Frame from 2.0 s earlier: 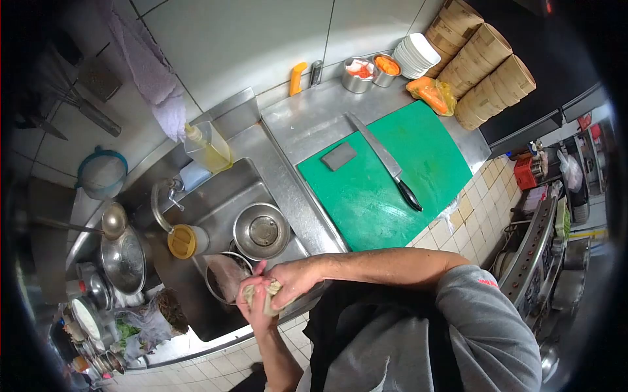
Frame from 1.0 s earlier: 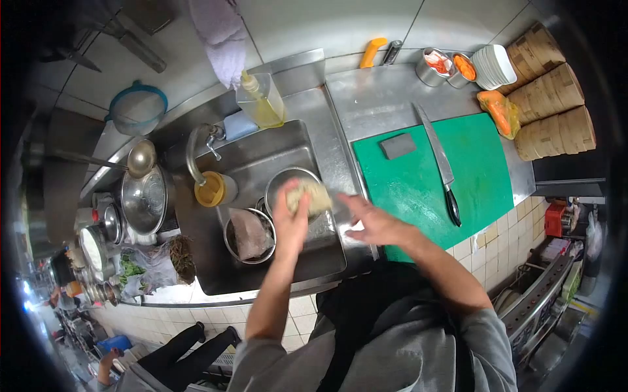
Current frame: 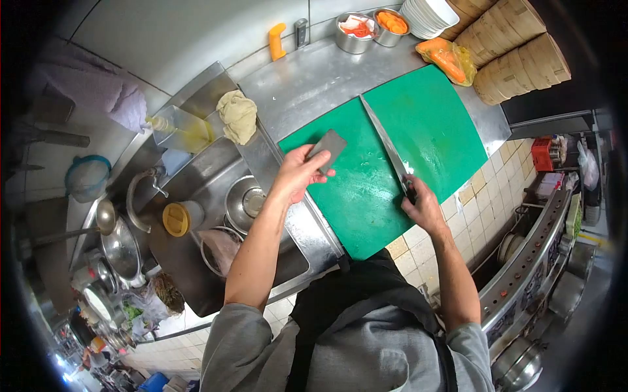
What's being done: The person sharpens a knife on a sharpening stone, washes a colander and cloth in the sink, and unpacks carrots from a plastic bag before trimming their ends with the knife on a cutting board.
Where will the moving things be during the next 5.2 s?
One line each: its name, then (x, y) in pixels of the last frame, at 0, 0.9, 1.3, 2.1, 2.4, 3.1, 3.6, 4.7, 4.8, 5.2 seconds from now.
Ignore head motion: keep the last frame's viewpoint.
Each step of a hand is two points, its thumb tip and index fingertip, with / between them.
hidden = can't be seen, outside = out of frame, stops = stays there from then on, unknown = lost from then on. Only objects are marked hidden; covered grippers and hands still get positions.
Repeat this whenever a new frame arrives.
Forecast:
gray sharpening stone: (327, 150) (385, 198) (385, 197) (390, 200) (388, 202) (394, 204) (395, 204) (415, 201) stops
large black-handled knife: (391, 151) (420, 192) (431, 211) (421, 234) (408, 208) (406, 199) (404, 198) (424, 222) (427, 246) (421, 195)
left hand: (325, 151)/(330, 149) (382, 216)/(380, 199) (374, 204)/(386, 180) (388, 218)/(375, 201) (388, 218)/(375, 201) (390, 221)/(379, 202) (390, 221)/(379, 202) (407, 217)/(400, 195) stops
right hand: (407, 200)/(407, 176) (435, 223)/(432, 209) (447, 236)/(446, 237) (436, 254)/(441, 262) (423, 229)/(425, 234) (418, 222)/(420, 228) (417, 218)/(418, 225) (433, 241)/(432, 251) (435, 260)/(434, 271) (432, 217)/(429, 228)

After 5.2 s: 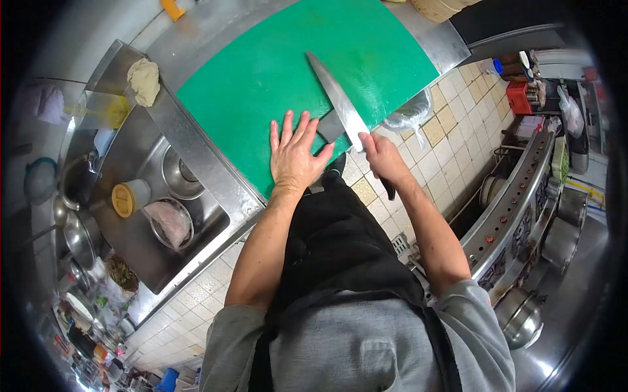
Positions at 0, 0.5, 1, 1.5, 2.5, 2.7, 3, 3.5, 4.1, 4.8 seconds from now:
large black-handled knife: (351, 120) (358, 128) (371, 164) (374, 177) (353, 118) (370, 171) (358, 123) (374, 144) (361, 159) (368, 174)
right hand: (366, 142)/(369, 158) (372, 150)/(375, 164) (381, 182)/(385, 194) (387, 196)/(388, 208) (366, 135)/(369, 151) (384, 190)/(387, 203) (371, 142)/(374, 154) (390, 190)/(393, 168) (368, 216)/(373, 178) (377, 222)/(376, 196)

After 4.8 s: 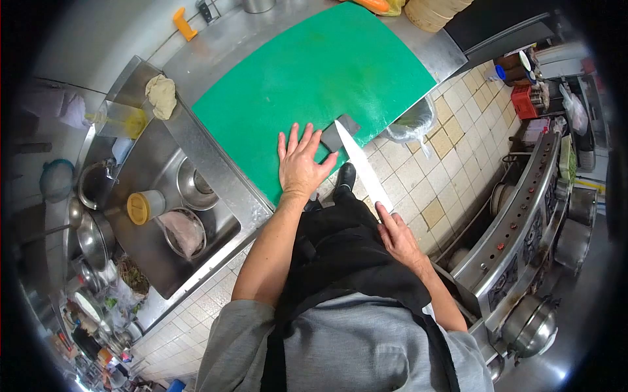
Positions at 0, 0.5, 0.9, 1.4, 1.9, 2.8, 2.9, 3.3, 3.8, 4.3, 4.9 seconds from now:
large black-handled knife: (371, 181) (359, 157) (370, 172) (360, 147) (347, 122) (373, 181) (374, 183) (361, 147) (344, 124) (357, 149) (365, 161)
right hand: (381, 228)/(380, 202) (368, 198)/(367, 168) (378, 214)/(378, 183) (368, 188)/(366, 157) (358, 167)/(356, 133) (380, 221)/(381, 189) (381, 221)/(381, 190) (370, 189)/(368, 155) (356, 169)/(353, 135) (370, 195)/(367, 161) (376, 204)/(373, 172)

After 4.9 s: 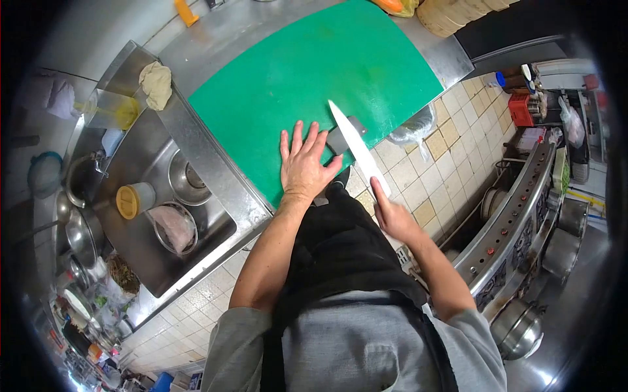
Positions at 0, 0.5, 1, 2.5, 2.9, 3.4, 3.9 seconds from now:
large black-handled knife: (368, 165) (381, 195) (377, 181) (375, 183) (369, 162) (353, 124) (368, 153)
right hand: (377, 209)/(376, 176) (388, 237)/(389, 205) (383, 223)/(385, 190) (385, 224)/(384, 191) (378, 205)/(378, 170) (362, 171)/(362, 135) (376, 199)/(376, 165)

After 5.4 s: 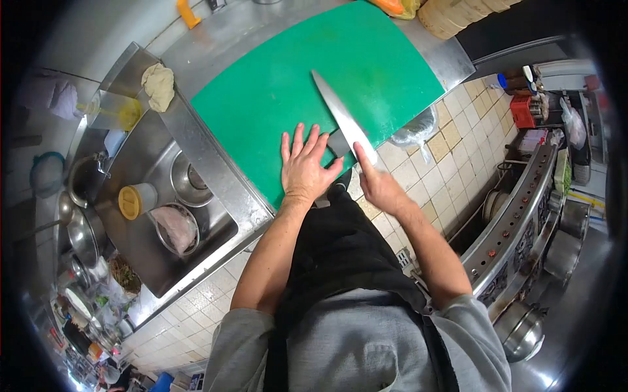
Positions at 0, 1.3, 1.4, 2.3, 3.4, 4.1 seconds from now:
large black-handled knife: (355, 135) (354, 126) (364, 147) (382, 190) (353, 126) (379, 195)
right hand: (364, 181)/(363, 145) (365, 174)/(364, 136) (374, 193)/(373, 156) (393, 234)/(391, 201) (366, 173)/(362, 136) (385, 246)/(391, 212)

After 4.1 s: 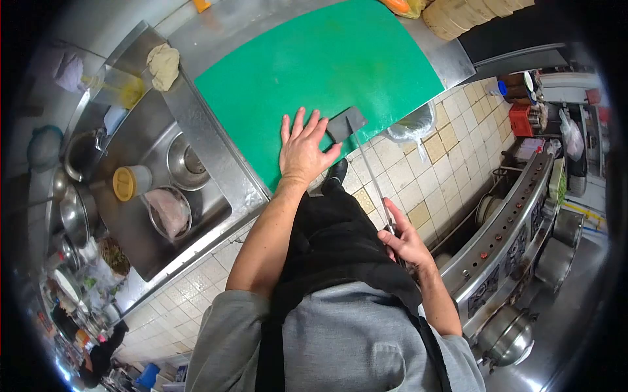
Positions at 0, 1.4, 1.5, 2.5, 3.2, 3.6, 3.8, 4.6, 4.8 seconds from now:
large black-handled knife: (375, 183) (376, 170) (380, 177) (368, 152) (379, 177) (364, 122) (375, 175) (381, 117) (389, 97)
right hand: (379, 235)/(386, 201) (388, 189)/(384, 212) (391, 197)/(387, 220) (377, 170)/(376, 192) (390, 194)/(387, 216) (376, 142)/(374, 163) (386, 195)/(382, 215) (395, 142)/(391, 162) (404, 126)/(400, 145)

